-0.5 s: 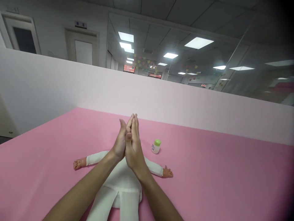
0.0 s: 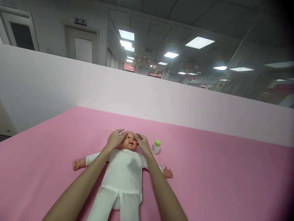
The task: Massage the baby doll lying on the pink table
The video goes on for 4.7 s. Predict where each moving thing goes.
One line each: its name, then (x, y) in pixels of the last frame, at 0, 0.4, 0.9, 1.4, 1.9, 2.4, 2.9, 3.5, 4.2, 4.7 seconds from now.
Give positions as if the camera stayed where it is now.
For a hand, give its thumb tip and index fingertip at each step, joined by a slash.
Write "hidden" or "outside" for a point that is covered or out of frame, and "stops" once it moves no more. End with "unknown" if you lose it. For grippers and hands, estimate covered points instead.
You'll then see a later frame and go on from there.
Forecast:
left hand: (127, 131)/(126, 131) (129, 135)/(126, 139) (128, 134)/(126, 138) (126, 133)/(126, 137) (128, 134)/(125, 140) (126, 150)/(126, 139) (125, 150)/(125, 136) (124, 149)/(125, 136) (122, 144)/(127, 137) unknown
right hand: (135, 134)/(134, 135) (133, 136)/(131, 136) (133, 136)/(131, 136) (134, 135)/(131, 136) (132, 135)/(131, 137) (130, 151)/(129, 134) (131, 151)/(130, 134) (133, 151)/(132, 134) (134, 147)/(133, 135) (134, 151)/(136, 158)

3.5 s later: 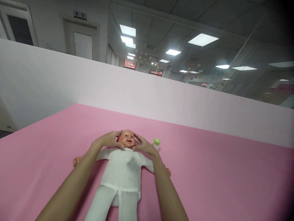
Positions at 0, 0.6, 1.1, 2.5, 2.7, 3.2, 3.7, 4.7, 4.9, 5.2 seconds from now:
baby doll in white outfit: (123, 172) (123, 171) (123, 171) (121, 175) (120, 178) (122, 174) (121, 176) (121, 174) (120, 179) (120, 180)
left hand: (123, 148)/(125, 135) (121, 142)/(127, 135) unknown
right hand: (132, 149)/(132, 133) (134, 146)/(133, 133) (133, 150)/(135, 156) (156, 157)/(155, 154) (135, 168)/(132, 163) (158, 158)/(157, 156) (157, 158)/(156, 155) (166, 163)/(164, 167) (155, 162)/(154, 158) (129, 184)/(124, 185)

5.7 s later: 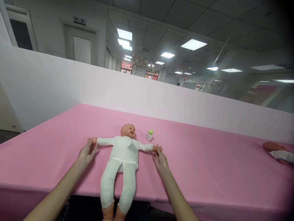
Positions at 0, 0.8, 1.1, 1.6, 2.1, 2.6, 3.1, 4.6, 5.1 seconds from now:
left hand: (92, 141)/(92, 140) (124, 146)/(124, 146) (99, 135)/(98, 136) (115, 136)/(114, 135) (111, 137)/(110, 136) (103, 133)/(102, 134) (120, 148)/(120, 147) (96, 138)/(94, 140) (91, 142)/(88, 146)
right hand: (156, 145)/(156, 148) (133, 155)/(130, 152) (157, 145)/(157, 147) (137, 148)/(138, 145) (148, 144)/(149, 143) (152, 143)/(152, 143) (134, 155)/(132, 151) (157, 146)/(159, 149) (157, 149)/(158, 152)

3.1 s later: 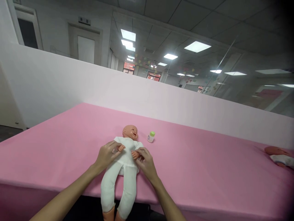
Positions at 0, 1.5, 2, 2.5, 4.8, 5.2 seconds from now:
left hand: (122, 148)/(122, 148) (98, 137)/(96, 139) (93, 141)/(90, 145) unknown
right hand: (135, 156)/(134, 152) (159, 148)/(160, 151) (159, 151)/(159, 153) (143, 152)/(140, 148) (121, 141)/(128, 128) (132, 143)/(135, 139)

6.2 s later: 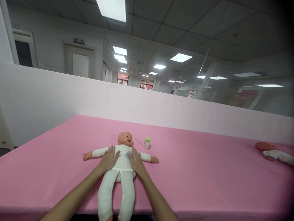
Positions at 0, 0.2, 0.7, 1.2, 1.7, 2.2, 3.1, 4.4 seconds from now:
left hand: (119, 154)/(116, 149) (110, 154)/(107, 148) (88, 160)/(85, 160) (93, 147)/(91, 142) (115, 132)/(114, 133) (115, 136)/(113, 138) (105, 163)/(106, 162) (108, 146)/(110, 144)
right hand: (129, 153)/(130, 149) (136, 156)/(137, 153) (155, 157)/(156, 161) (152, 153)/(153, 152) (138, 134)/(137, 137) (136, 140)/(135, 143) (140, 166)/(136, 167) (139, 148)/(138, 147)

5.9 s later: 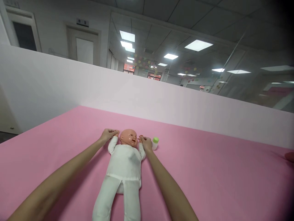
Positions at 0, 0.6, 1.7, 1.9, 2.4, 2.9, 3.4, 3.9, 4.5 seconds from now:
left hand: (119, 132)/(117, 134) (101, 182)/(99, 190) (117, 133)/(115, 135) (112, 137)/(113, 134) (98, 185)/(104, 180) (117, 131)/(115, 132) (116, 133)/(113, 135) (98, 175)/(102, 170) (100, 156)/(101, 147)
right hand: (140, 135)/(140, 140) (146, 189)/(143, 183) (139, 136)/(139, 141) (143, 137)/(141, 140) (146, 188)/(139, 181) (143, 136)/(141, 139) (141, 139)/(141, 145) (147, 184)/(142, 180) (150, 163)/(150, 157)

